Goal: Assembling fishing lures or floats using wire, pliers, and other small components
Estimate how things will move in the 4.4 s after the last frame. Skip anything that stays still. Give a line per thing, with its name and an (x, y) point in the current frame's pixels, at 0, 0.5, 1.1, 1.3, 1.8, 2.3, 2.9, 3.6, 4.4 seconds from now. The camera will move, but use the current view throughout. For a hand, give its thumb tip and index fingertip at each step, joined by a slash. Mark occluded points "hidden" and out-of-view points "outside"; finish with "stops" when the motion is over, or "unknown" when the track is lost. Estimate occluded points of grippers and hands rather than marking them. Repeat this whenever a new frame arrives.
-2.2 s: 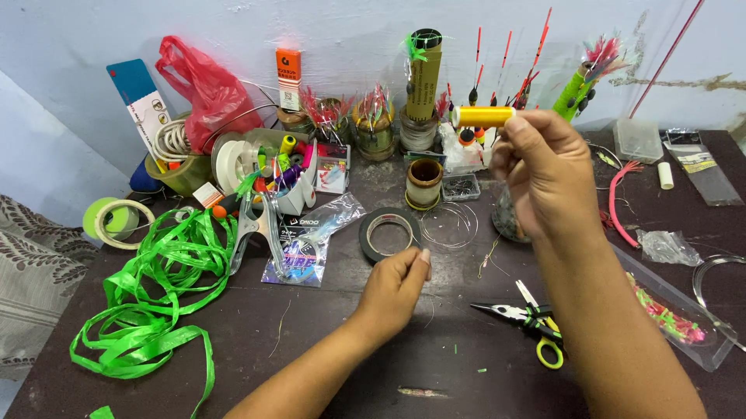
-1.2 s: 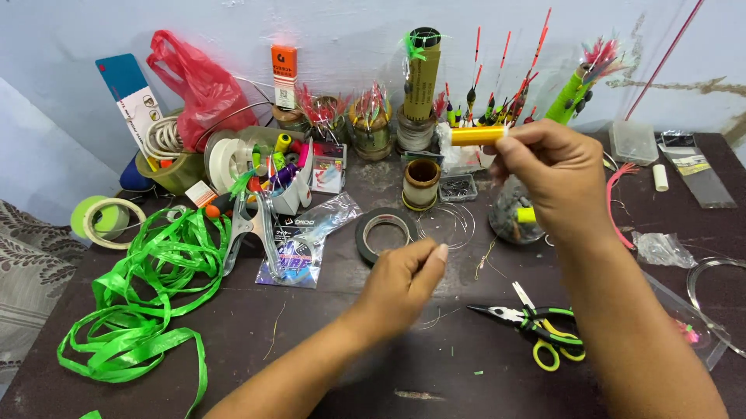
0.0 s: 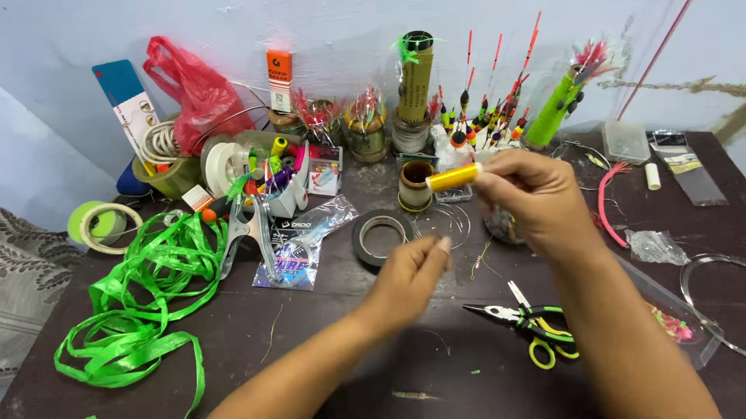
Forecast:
yellow thread spool: (453, 177) (458, 169) (449, 191) (450, 239) (433, 225) (441, 149) (427, 190) hidden hidden
left hand: (448, 244)/(442, 275) (450, 231)/(440, 261) (438, 212)/(439, 245) (404, 164)/(411, 192) (410, 169)/(414, 196) (420, 179)/(424, 198) (388, 144)/(392, 171) (427, 200)/(431, 217) (450, 259)/(445, 266)
right hand: (479, 182)/(485, 182) (481, 179)/(486, 178) (466, 202)/(467, 202) (468, 238)/(476, 247) (453, 219)/(452, 223) (452, 150)/(455, 158) (437, 188)/(442, 190) (414, 177)/(422, 178) (429, 174)/(429, 173)

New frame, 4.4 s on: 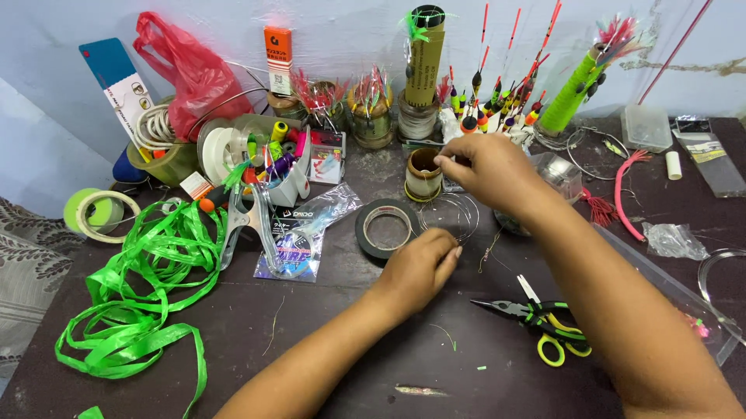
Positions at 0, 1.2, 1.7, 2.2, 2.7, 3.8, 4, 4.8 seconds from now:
green and black long-nose pliers: (532, 313) (532, 313) (532, 313) (532, 313) (532, 313) (532, 312) (552, 307) (646, 274)
left hand: (460, 252)/(455, 259) (478, 377)/(449, 364) (409, 333)/(380, 335) (329, 311)/(325, 306) (401, 339)/(396, 331) (482, 316)/(480, 294) (506, 247)/(501, 204) (564, 217)/(541, 174)
right hand: (441, 161)/(440, 161) (554, 186)/(544, 187) (541, 284)/(538, 283) (628, 295)/(623, 305) (630, 291)/(624, 284) (543, 335)/(543, 303) (560, 330)/(563, 295) (655, 296)/(625, 274)

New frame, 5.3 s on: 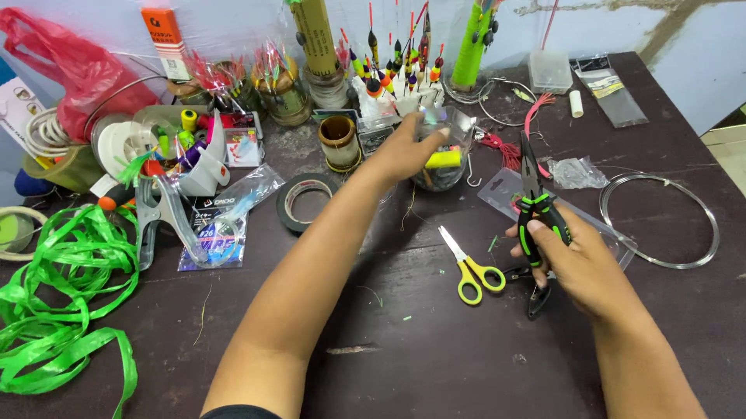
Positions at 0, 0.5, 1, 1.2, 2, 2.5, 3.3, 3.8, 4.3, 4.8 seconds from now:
green and black long-nose pliers: (535, 204) (528, 153) (458, 84) (462, 89) (469, 156) (533, 154) (530, 167) (496, 189) (506, 180) (571, 115)
clear jar of lead sinkers with a yellow float: (442, 151) (437, 153) (443, 148) (443, 146) (445, 172) stops
left hand: (447, 131)/(426, 116) (413, 116)/(428, 121) (396, 161)/(414, 137) (378, 153)/(387, 136) (414, 149)/(461, 179) (415, 160)/(461, 177) (414, 158)/(461, 180) (418, 155)/(463, 176) (415, 151)/(461, 176) (415, 157)/(460, 181)
right hand: (532, 222)/(516, 207) (543, 186)/(534, 155) (454, 115)/(462, 92) (453, 119)/(450, 96) (466, 173)/(472, 143) (516, 167)/(511, 162) (521, 179)/(516, 175) (471, 192)/(477, 187) (492, 175)/(495, 172) (548, 116)/(553, 126)

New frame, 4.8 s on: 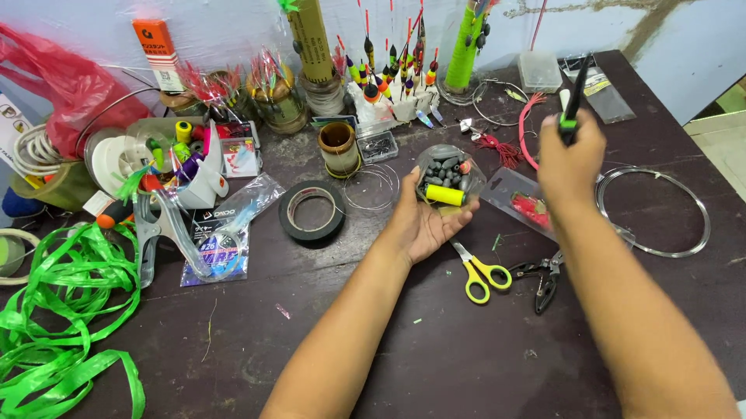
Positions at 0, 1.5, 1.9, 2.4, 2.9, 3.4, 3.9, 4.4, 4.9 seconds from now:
green and black long-nose pliers: (569, 120) (465, 232) (451, 229) (450, 222) (455, 228) (453, 221) (468, 232) (521, 218) (510, 225)
clear jar of lead sinkers with a yellow float: (448, 178) (447, 183) (448, 184) (447, 183) (446, 184) (448, 185) (446, 180) (456, 155) (437, 151)
small oval lead sinker: hidden hidden hidden hidden hidden hidden hidden (519, 144) (507, 153)
left hand: (419, 165)/(464, 188) (421, 181)/(467, 203) (422, 177)/(470, 201) (421, 176)/(466, 196) (421, 174)/(465, 199) (422, 175)/(462, 199) (418, 170)/(460, 196) (425, 143)/(468, 172) (403, 141)/(454, 187)
right hand: (548, 121)/(552, 131) (479, 245)/(467, 238) (464, 241)/(451, 244) (464, 233)/(444, 236) (472, 242)/(452, 247) (465, 229)/(444, 234) (475, 246)/(479, 232) (532, 236)/(528, 230) (518, 246)/(526, 208)

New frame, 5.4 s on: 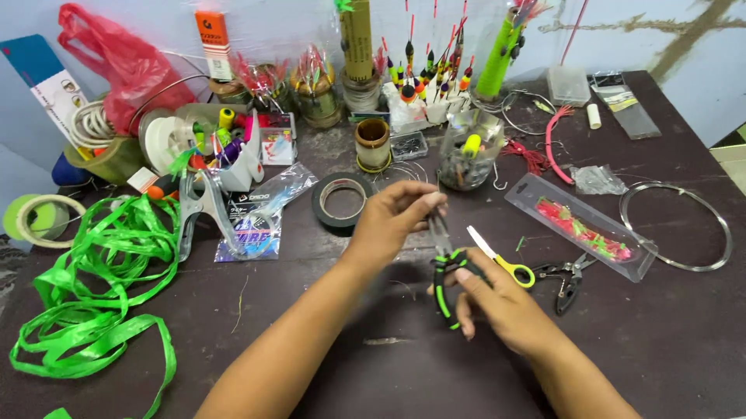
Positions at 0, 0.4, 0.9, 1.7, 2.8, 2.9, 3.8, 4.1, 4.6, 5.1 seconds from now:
green and black long-nose pliers: (448, 260) (427, 274) (451, 254) hidden hidden hidden (457, 249) stops
small coil of thin wire: (401, 177) (401, 177) (401, 177) (401, 177) (401, 177) (409, 189) (413, 190) (412, 191) (408, 189) (405, 169)
small oval lead sinker: (435, 211) (357, 203) (348, 218) hidden hidden hidden hidden (362, 262) stops
left hand: (435, 198)/(437, 193) (345, 196)/(364, 191) (342, 207)/(359, 201) (386, 266)/(392, 261) (407, 232)/(394, 214) (406, 228)/(401, 226) (384, 239)/(377, 219) (350, 229)/(353, 197) (366, 194)/(368, 183) (335, 166)/(335, 163)
right hand: (457, 274)/(449, 271) (449, 269)/(421, 259) (450, 274)/(453, 243) (422, 238)/(418, 218) (421, 213)/(418, 214) (420, 212)/(418, 215) (447, 176)/(442, 196) (448, 171)/(445, 194) (447, 165)/(441, 189) (439, 170)/(430, 183)

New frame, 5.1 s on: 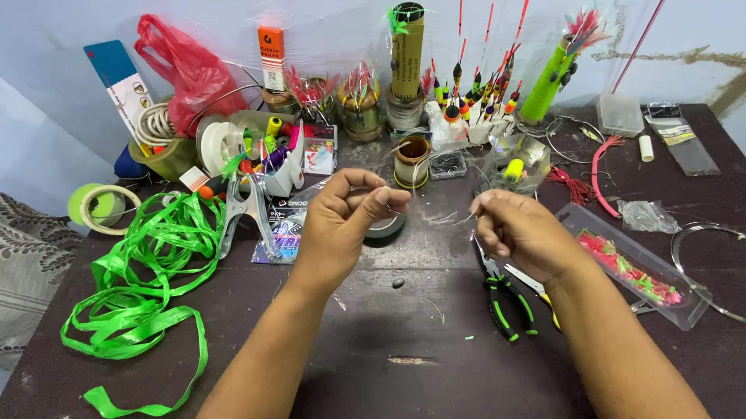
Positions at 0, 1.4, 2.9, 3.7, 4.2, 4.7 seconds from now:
small coil of thin wire: (446, 193) (467, 212) (455, 211) (428, 229) (465, 227) (444, 239)
left hand: (383, 189)/(382, 185) (406, 200)/(407, 205) (364, 189)/(369, 188) (367, 189)/(370, 194) (422, 222)/(419, 220) (440, 231)/(437, 222)
right hand: (482, 198)/(472, 210) (534, 173)/(508, 157) (455, 236)/(437, 210) (454, 234)/(461, 194) (474, 205)/(478, 188) (457, 220)/(459, 176)

